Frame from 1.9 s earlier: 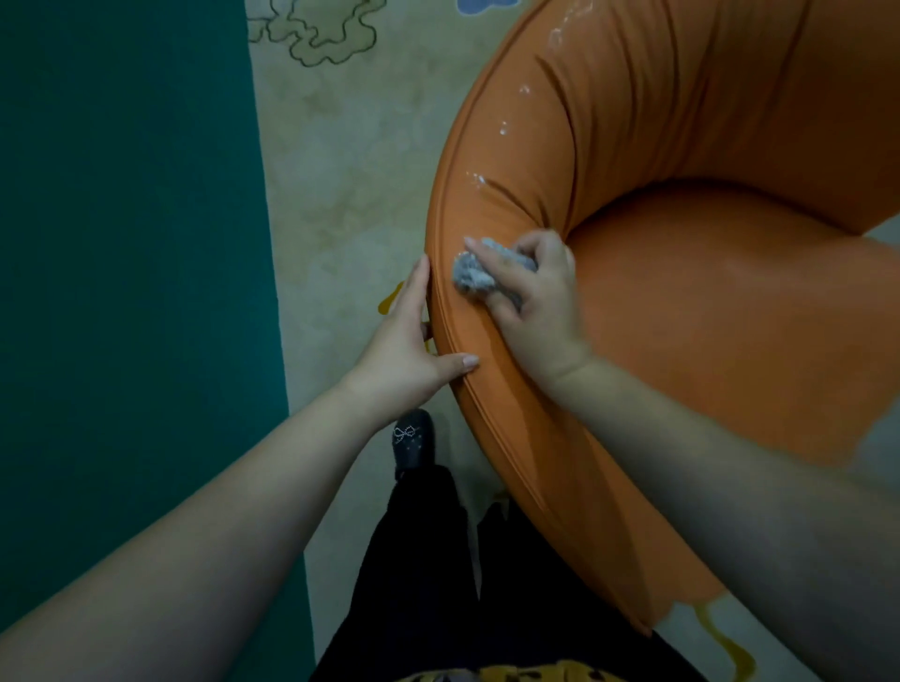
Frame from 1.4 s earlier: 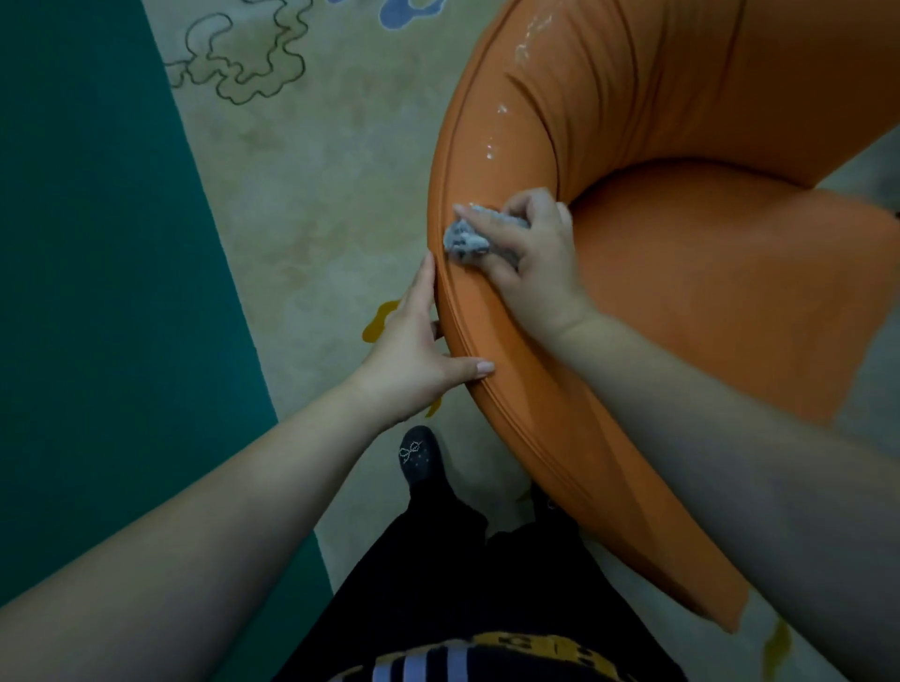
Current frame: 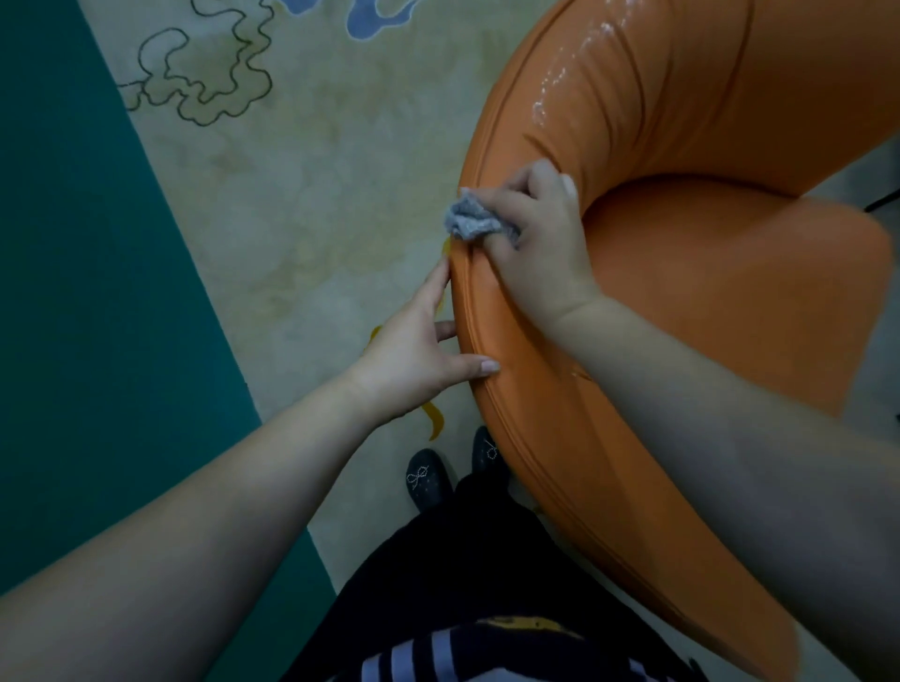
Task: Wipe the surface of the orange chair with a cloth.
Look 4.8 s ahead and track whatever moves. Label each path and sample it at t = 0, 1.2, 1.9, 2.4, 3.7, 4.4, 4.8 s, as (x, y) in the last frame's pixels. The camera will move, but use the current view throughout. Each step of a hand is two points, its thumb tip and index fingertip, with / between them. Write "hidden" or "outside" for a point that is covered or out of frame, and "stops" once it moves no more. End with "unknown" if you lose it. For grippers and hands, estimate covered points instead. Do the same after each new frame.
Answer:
crumpled gray cloth: (475, 219) (518, 149) (533, 147) (553, 111) (603, 54) outside outside
left hand: (509, 367)/(451, 249) (507, 230)/(458, 170) (498, 107)/(493, 69) (515, 71)/(518, 35) outside outside outside
right hand: (491, 228)/(470, 196) (505, 157)/(517, 139) (522, 137)/(532, 117) (539, 105)/(553, 104) (604, 41)/(606, 57) outside outside

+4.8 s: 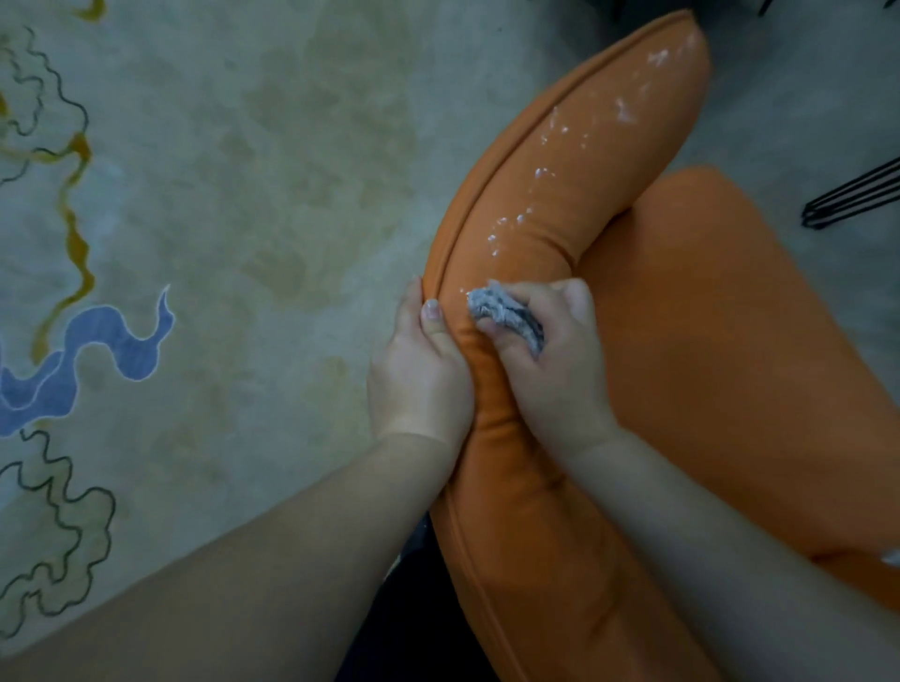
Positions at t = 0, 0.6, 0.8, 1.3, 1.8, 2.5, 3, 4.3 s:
crumpled gray cloth: (503, 311) (486, 215) (480, 281) (488, 270) (528, 181) (536, 182) (546, 163) (595, 282)
left hand: (427, 299)/(413, 270) (424, 297)/(411, 269) (433, 300)/(415, 267) (459, 295)/(424, 248) (458, 293)/(426, 247) (461, 298)/(425, 246) (460, 297)/(424, 244) (455, 293)/(422, 250)
right hand: (485, 312)/(493, 282) (469, 223)/(477, 208) (462, 282)/(468, 267) (471, 264)/(480, 252) (520, 174)/(529, 190) (516, 183)/(528, 174) (528, 164)/(542, 159) (578, 280)/(582, 260)

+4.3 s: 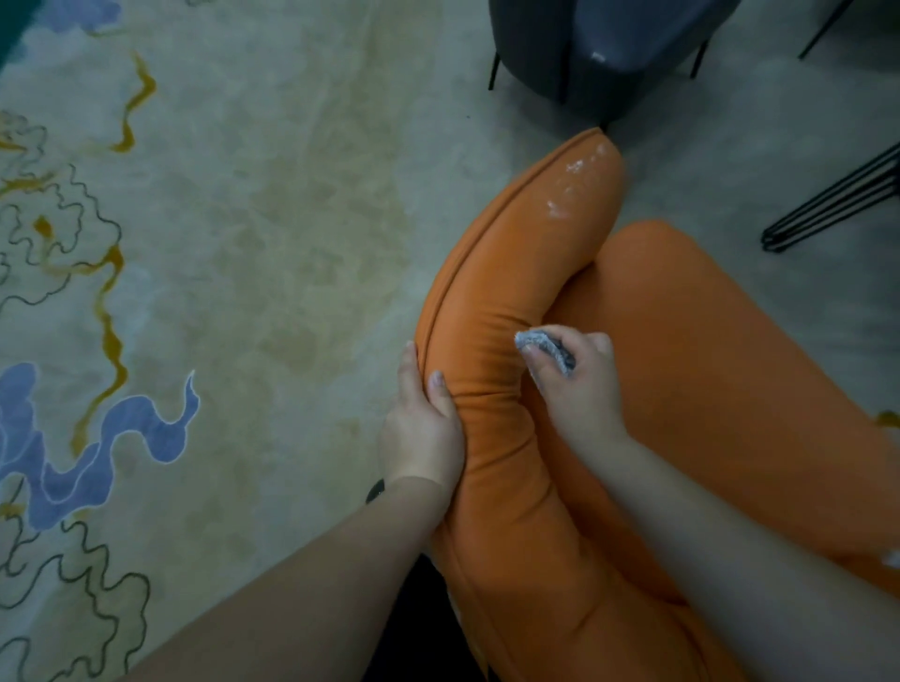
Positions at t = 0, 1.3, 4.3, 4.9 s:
crumpled gray cloth: (543, 347) (589, 184) (599, 229) (549, 307)
left hand: (435, 369)/(408, 337) (495, 226)/(485, 205) (504, 220)/(488, 188) (505, 219)/(491, 197)
right hand: (529, 348)/(531, 331) (579, 172)/(592, 172) (592, 224)/(585, 229) (537, 297)/(543, 291)

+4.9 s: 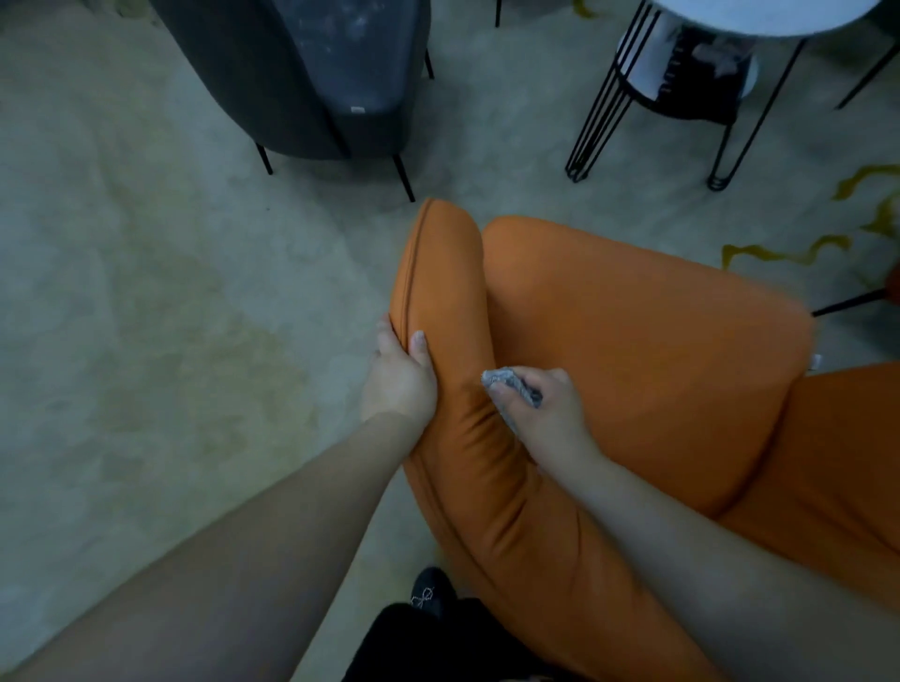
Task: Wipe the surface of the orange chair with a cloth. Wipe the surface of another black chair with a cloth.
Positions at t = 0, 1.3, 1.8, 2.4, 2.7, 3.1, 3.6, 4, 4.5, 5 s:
crumpled gray cloth: (509, 384) (288, 160) (316, 62) outside outside outside outside outside outside outside
left hand: (416, 331)/(384, 314) (139, 202)/(160, 186) (182, 85)/(197, 78) outside outside outside outside outside outside outside
right hand: (494, 384)/(493, 372) (271, 151)/(291, 155) (300, 54)/(318, 63) outside outside outside outside outside outside outside

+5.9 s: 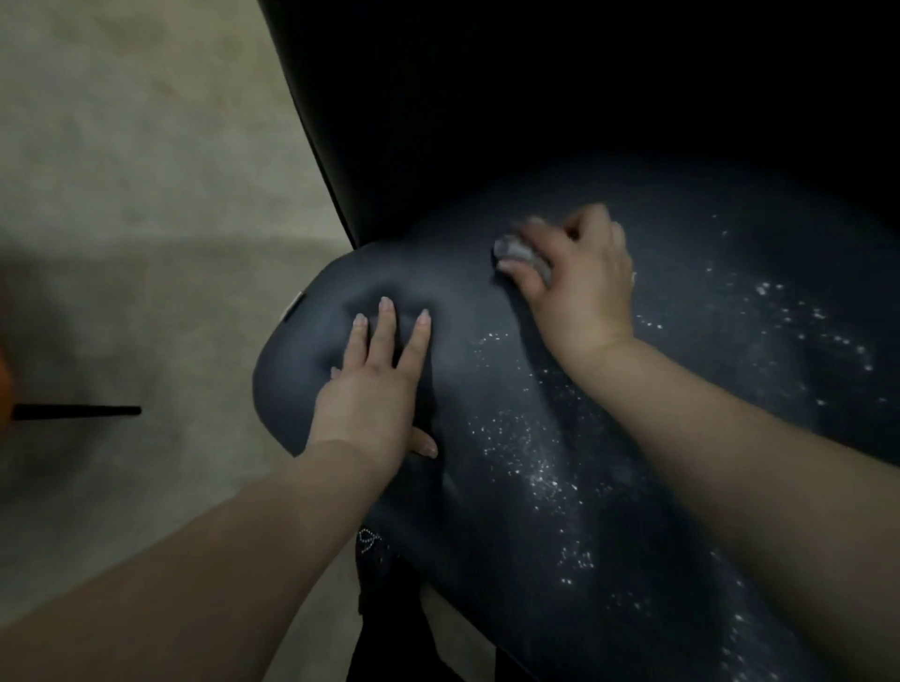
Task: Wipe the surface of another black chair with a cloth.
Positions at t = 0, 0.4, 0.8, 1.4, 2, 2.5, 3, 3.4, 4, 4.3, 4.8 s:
crumpled gray cloth: (519, 255) (526, 262) (526, 297) (520, 284) (471, 391) (491, 463) (507, 498) (529, 481) (629, 327) (588, 366) (556, 300)
left hand: (434, 440)/(421, 304) (439, 434)/(427, 305) (443, 433)/(429, 306) (446, 436)/(428, 305) (439, 439)/(431, 325) (434, 436)/(430, 350) (435, 428)/(434, 358) (446, 429)/(450, 361) (488, 375)/(488, 313) (496, 351)/(493, 290) (503, 296)/(512, 239)
right hand: (510, 260)/(520, 225) (532, 277)/(517, 246) (530, 301)/(511, 278) (510, 298)/(507, 265) (468, 400)/(457, 367) (488, 471)/(468, 435) (503, 503)/(484, 469) (530, 493)/(509, 453) (627, 340)/(627, 305) (578, 385)/(576, 345) (551, 330)/(543, 277)

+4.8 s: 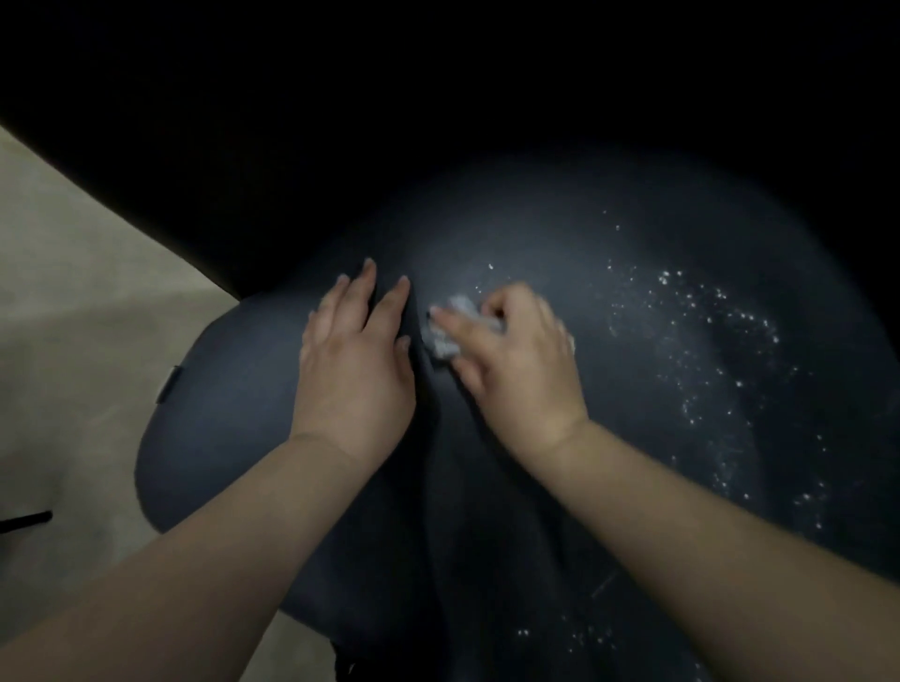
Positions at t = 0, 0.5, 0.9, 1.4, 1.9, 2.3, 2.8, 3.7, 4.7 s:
crumpled gray cloth: (458, 328) (515, 262) (569, 284) (616, 288) (656, 299) (679, 347) (712, 333) (686, 355) (787, 399)
left hand: (400, 335)/(398, 271) (444, 316)/(437, 253) (509, 300)/(502, 224) (537, 321)/(528, 254) (529, 337)/(525, 266) (588, 351)/(584, 287) (587, 358)/(592, 290) (566, 388)/(570, 320) (576, 445)/(587, 378)
right hand: (461, 360)/(438, 306) (516, 289)/(506, 235) (559, 308)/(558, 252) (604, 323)/(607, 257) (636, 331)/(649, 269) (650, 380)/(669, 313) (689, 363)/(709, 306) (667, 386)/(674, 333) (757, 420)/(778, 374)

